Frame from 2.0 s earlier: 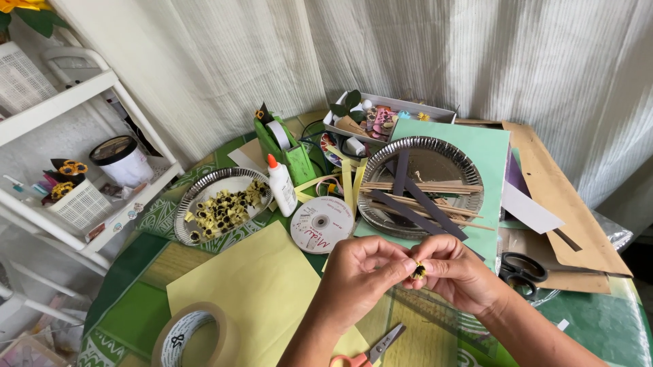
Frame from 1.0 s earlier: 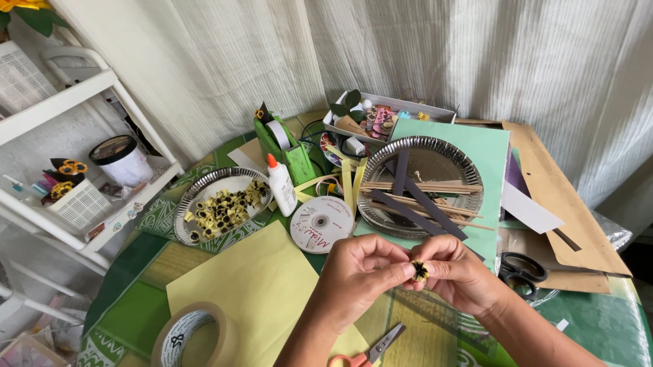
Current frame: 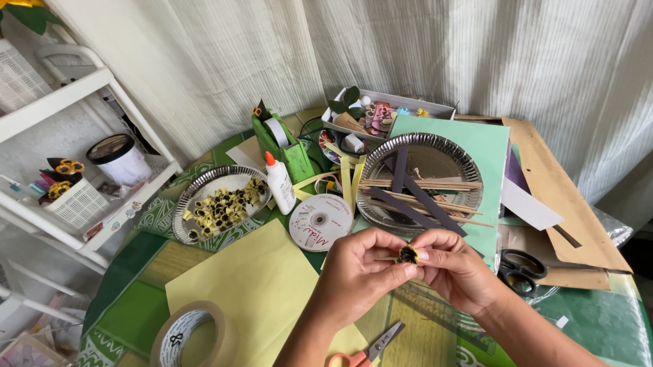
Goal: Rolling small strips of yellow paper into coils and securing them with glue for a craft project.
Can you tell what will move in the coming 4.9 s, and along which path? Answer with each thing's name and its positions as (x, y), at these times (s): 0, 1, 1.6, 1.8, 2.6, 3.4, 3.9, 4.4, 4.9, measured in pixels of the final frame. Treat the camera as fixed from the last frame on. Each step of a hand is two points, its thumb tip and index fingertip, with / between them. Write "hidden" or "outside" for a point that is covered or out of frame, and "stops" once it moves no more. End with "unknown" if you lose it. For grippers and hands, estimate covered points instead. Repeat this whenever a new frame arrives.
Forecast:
small yellow and black paper flower: (408, 255) (396, 248) (405, 246) (404, 250) (399, 250) (397, 246) (399, 246) (403, 244) (398, 247)
left hand: (416, 270)/(409, 252) (387, 239)/(391, 240) (400, 252)/(397, 238) (399, 250)/(396, 233) (394, 260)/(393, 242) (393, 252)/(391, 244) (401, 254)/(398, 240) (401, 250)/(402, 243) (389, 246)/(391, 245)
right hand: (417, 255)/(413, 250) (404, 258)/(403, 246) (414, 251)/(413, 240) (412, 253)/(411, 243) (406, 256)/(406, 243) (406, 246)/(404, 239) (406, 249)/(403, 231) (410, 248)/(407, 229) (405, 248)/(398, 219)

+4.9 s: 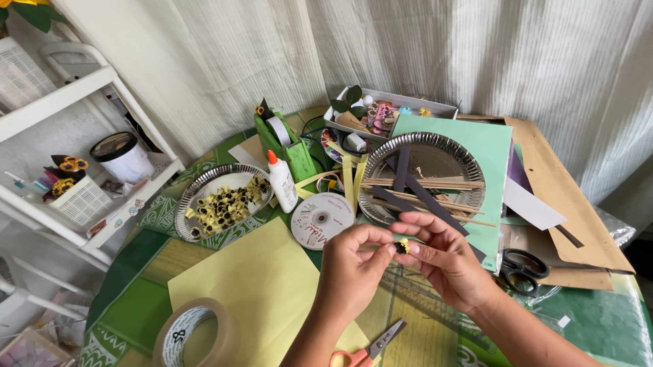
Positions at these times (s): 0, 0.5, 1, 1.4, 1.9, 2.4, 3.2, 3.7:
left hand: (393, 246)/(395, 244) (395, 247)/(391, 236) (185, 189)/(196, 189) (204, 230)/(204, 231) (238, 212)/(241, 210) (361, 348)/(345, 343) (361, 344)/(354, 328) (371, 340)/(356, 330)
right hand: (408, 247)/(401, 219) (415, 235)/(413, 226) (419, 238)/(411, 246) (416, 235)/(422, 262) (442, 214)/(434, 213) (467, 195)/(466, 194) (363, 324)/(345, 280) (368, 303)/(354, 266)

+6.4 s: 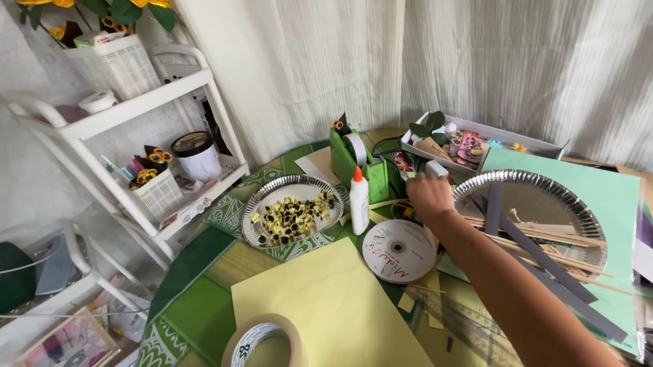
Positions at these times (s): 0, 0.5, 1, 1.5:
short yellow paper strip: hidden (415, 165) (438, 234) (470, 289)
right hand: (424, 201)/(416, 191) (423, 165)/(425, 162) (459, 249)/(453, 239) (509, 298)/(467, 277)

